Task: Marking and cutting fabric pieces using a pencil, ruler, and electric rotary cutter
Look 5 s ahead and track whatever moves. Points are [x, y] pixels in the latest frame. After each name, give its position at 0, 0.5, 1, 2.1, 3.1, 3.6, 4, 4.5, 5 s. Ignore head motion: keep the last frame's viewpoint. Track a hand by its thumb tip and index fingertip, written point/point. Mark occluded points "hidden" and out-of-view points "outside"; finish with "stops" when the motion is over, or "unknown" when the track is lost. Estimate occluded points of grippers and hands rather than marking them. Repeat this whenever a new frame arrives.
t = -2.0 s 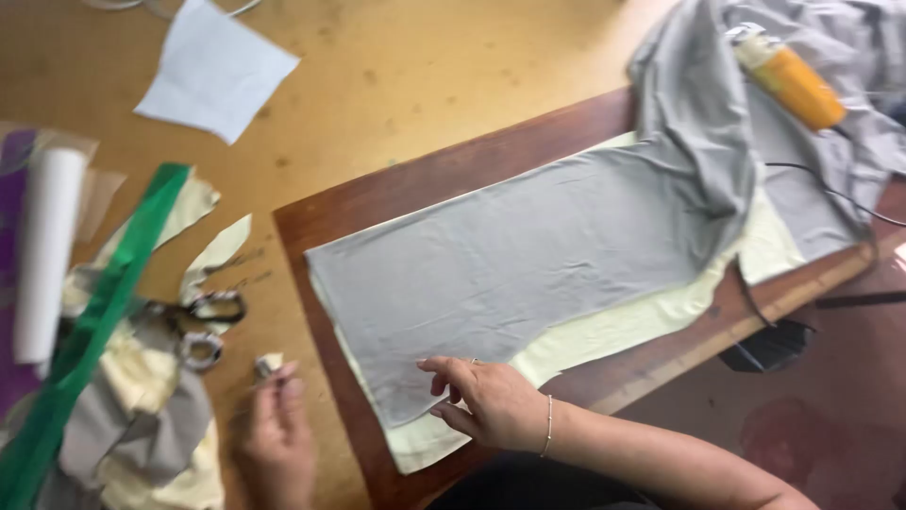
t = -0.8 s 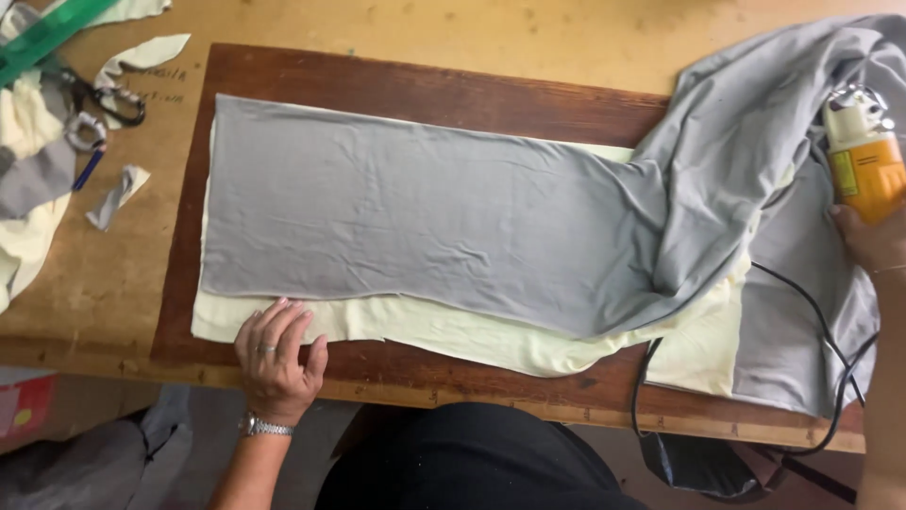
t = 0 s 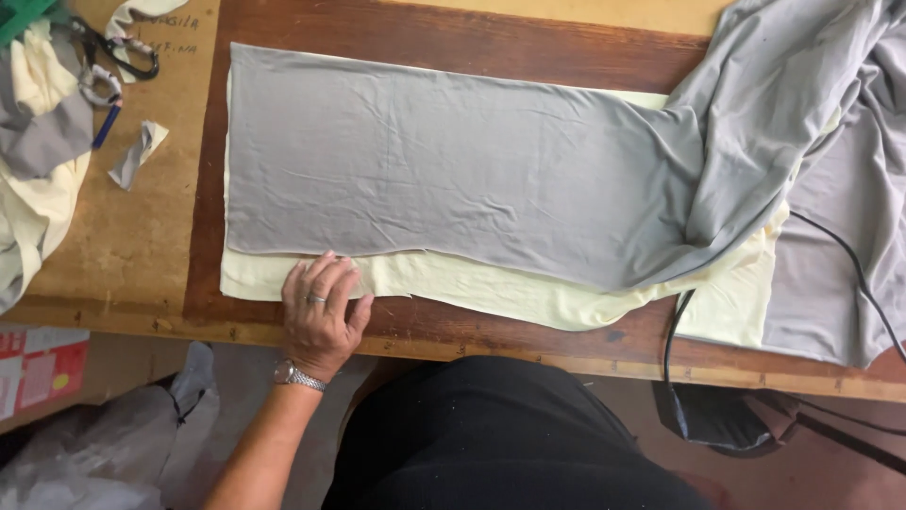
yellow electric rotary cutter: [793, 191] [558, 364] [497, 454] [502, 399] [485, 300] [497, 321] [491, 306] [484, 282] [486, 249]
left hand: [371, 294]/[357, 272] [443, 306]/[456, 298] [455, 270]/[457, 290] [480, 294]/[471, 307] [469, 237]/[487, 240] [477, 261]/[476, 277] [475, 275]/[470, 290] [475, 280]/[470, 295] [477, 285]/[474, 296]

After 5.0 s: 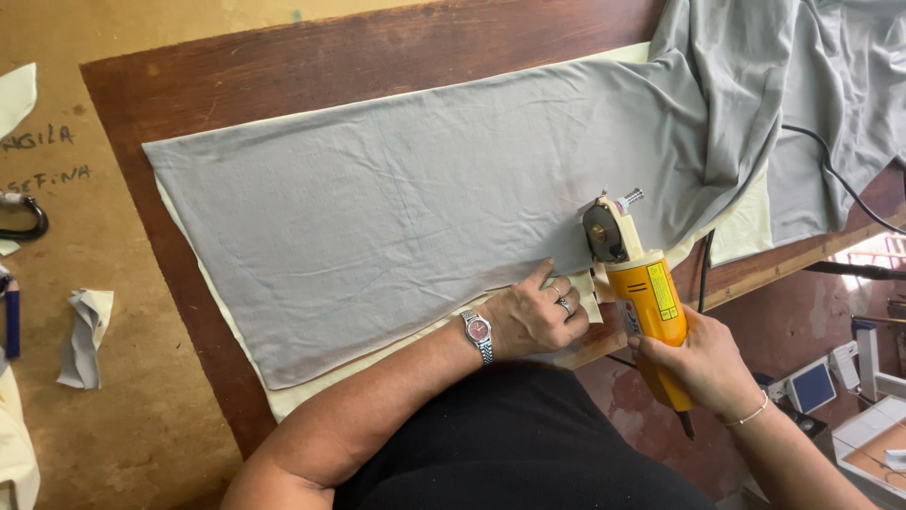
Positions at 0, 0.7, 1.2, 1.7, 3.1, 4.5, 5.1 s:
yellow electric rotary cutter: [641, 295] [632, 246] [621, 204] [607, 140] [706, 297] [518, 412] [514, 387]
left hand: [569, 304]/[569, 315] [571, 307]/[569, 314] [573, 307]/[568, 314] [579, 318]/[570, 312] [530, 334]/[537, 282] [381, 358]/[390, 366] [374, 359]/[383, 369]
right hand: [633, 340]/[651, 338] [620, 291]/[629, 283] [610, 248]/[621, 245] [583, 186]/[605, 187] [713, 368]/[692, 343] [505, 464]/[522, 439] [498, 435]/[523, 423]

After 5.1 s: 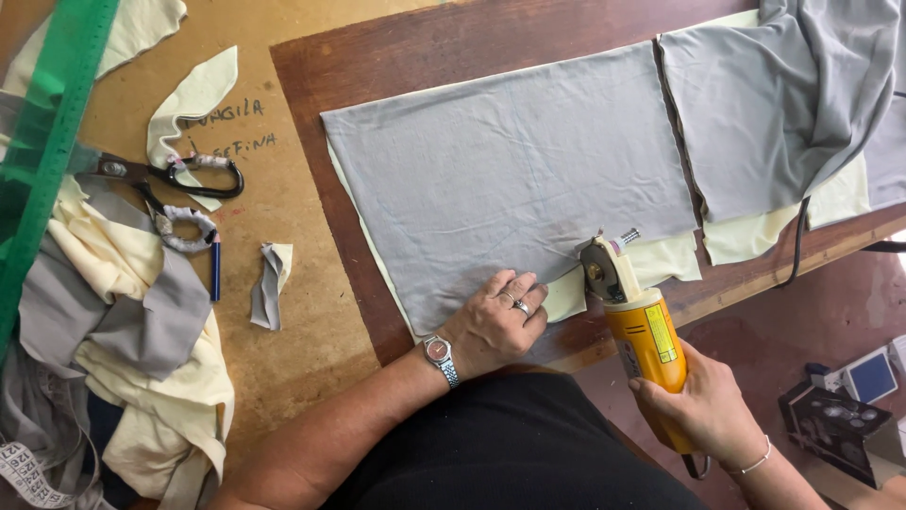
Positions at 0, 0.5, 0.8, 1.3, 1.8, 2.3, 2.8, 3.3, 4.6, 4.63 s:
yellow electric rotary cutter: [641, 337] [646, 340] [643, 338] [629, 311] [619, 293] [609, 267] [601, 238] [588, 205] [760, 220] [777, 247]
large gray and cream fabric panel: [439, 213] [439, 213] [439, 213] [439, 213] [439, 213] [439, 213] [439, 213] [439, 213] [358, 208] [353, 205]
left hand: [531, 304]/[534, 314] [525, 297]/[529, 311] [532, 313]/[540, 317] [553, 301]/[537, 302] [534, 260]/[506, 165] [534, 261]/[501, 160] [527, 260]/[496, 162] [526, 259]/[496, 162] [446, 236]/[396, 137] [444, 235]/[393, 136]
right hand: [632, 380]/[650, 372] [642, 388]/[655, 377] [638, 385]/[649, 370] [625, 357]/[641, 346] [612, 337]/[630, 328] [599, 308]/[620, 305] [584, 286]/[605, 266] [567, 251]/[590, 237] [769, 270]/[722, 233] [783, 292]/[737, 259]

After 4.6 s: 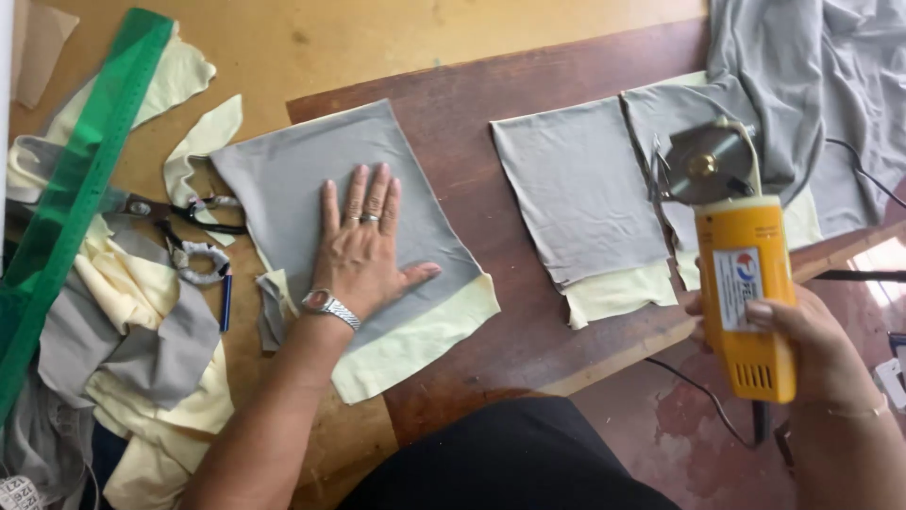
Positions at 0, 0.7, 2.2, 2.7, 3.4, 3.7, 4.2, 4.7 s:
yellow electric rotary cutter: [739, 269] [756, 366] [756, 239] [735, 231] [714, 221] [705, 214] [686, 209] [667, 215]
small gray fabric panel: [580, 205] [589, 199] [619, 249] [608, 247] [603, 247] [599, 247] [595, 248] [591, 251]
left hand: [443, 266]/[397, 179] [583, 300]/[601, 293] [678, 309]/[675, 309] [673, 306]/[670, 305] [673, 312]/[667, 308] [671, 312]/[665, 307] [671, 315]/[664, 311] [673, 322]/[666, 320]
right hand: [747, 308]/[707, 281] [770, 390]/[730, 381] [796, 264]/[795, 245] [768, 259]/[767, 237] [752, 247]/[751, 222] [744, 239]/[749, 214] [729, 231]/[719, 205] [711, 236]/[697, 209]

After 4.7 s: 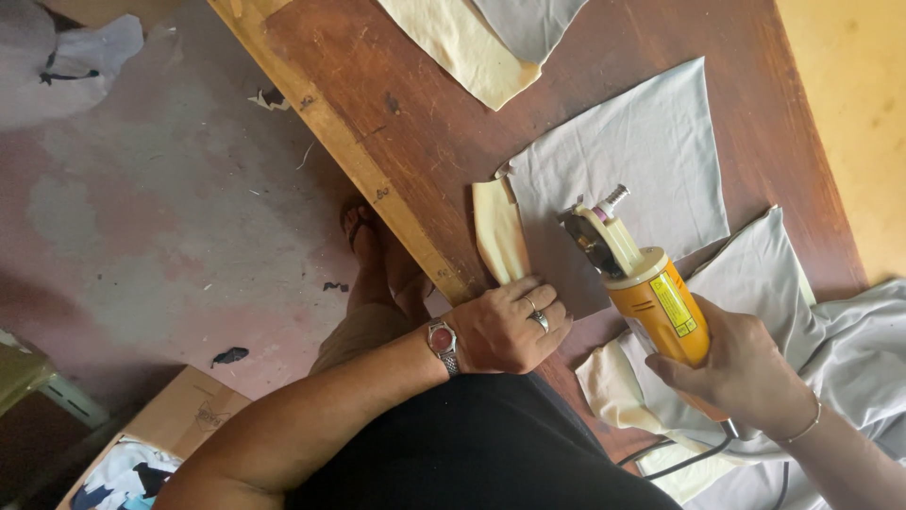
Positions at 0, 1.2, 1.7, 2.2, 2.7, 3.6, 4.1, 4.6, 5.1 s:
yellow electric rotary cutter: [655, 306] [661, 332] [700, 422] [635, 439] [524, 416] [506, 364] [516, 356] [539, 337] [562, 310]
small gray fabric panel: [620, 177] [636, 168] [638, 186] [675, 188] [662, 177] [657, 164] [660, 156] [663, 150] [668, 146]
gray and cream fabric offcut: [503, 238] [375, 188] [310, 107] stops
left hand: [564, 318]/[553, 325] [438, 235]/[433, 244] [642, 262]/[689, 193] [565, 241]/[578, 217] [535, 183]/[546, 202] [539, 183]/[541, 195] [542, 177]/[530, 197] [543, 180]/[524, 200] [547, 173]/[525, 194]
right hand: [652, 362]/[676, 336] [666, 389]/[669, 367] [707, 497]/[689, 461] [620, 503]/[622, 468] [489, 453]/[507, 460] [458, 385]/[474, 397] [468, 374]/[483, 394] [497, 363]/[517, 370] [524, 337]/[547, 347]

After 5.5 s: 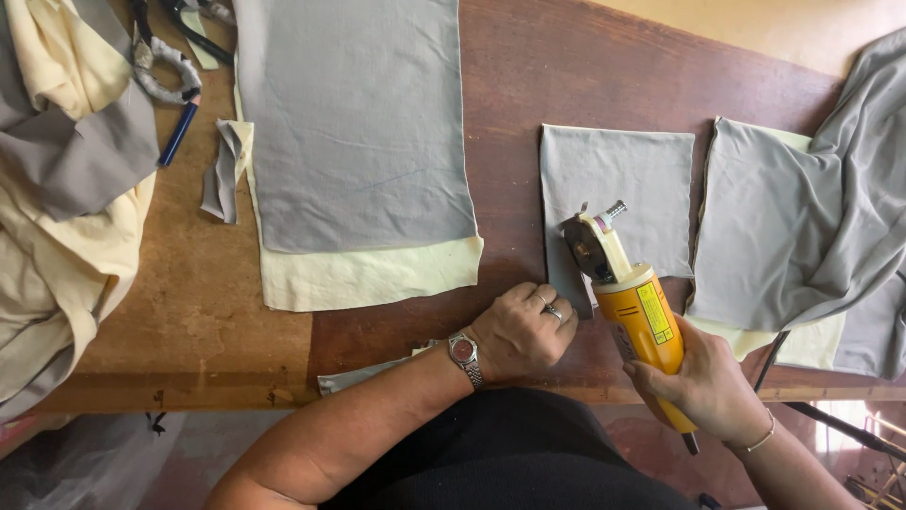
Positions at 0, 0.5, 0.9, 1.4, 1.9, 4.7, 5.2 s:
yellow electric rotary cutter: [634, 316] [621, 286] [615, 275] [610, 257] [604, 240] hidden [722, 398]
large gray and cream fabric panel: [358, 150] [358, 150] [358, 150] [358, 150] [358, 150] [375, 147] [497, 202]
narrow gray fabric strip: hidden hidden [562, 265] [558, 257] [560, 255] outside outside
left hand: [560, 308]/[559, 321] [565, 316]/[560, 328] [560, 322]/[557, 336] [559, 326]/[555, 339] [566, 329]/[561, 334] [520, 206]/[465, 104] [557, 373]/[564, 297]
right hand: [628, 366]/[648, 350] [613, 338]/[634, 326] [605, 322]/[622, 316] [598, 304]/[612, 299] [590, 284]/[607, 286] unknown

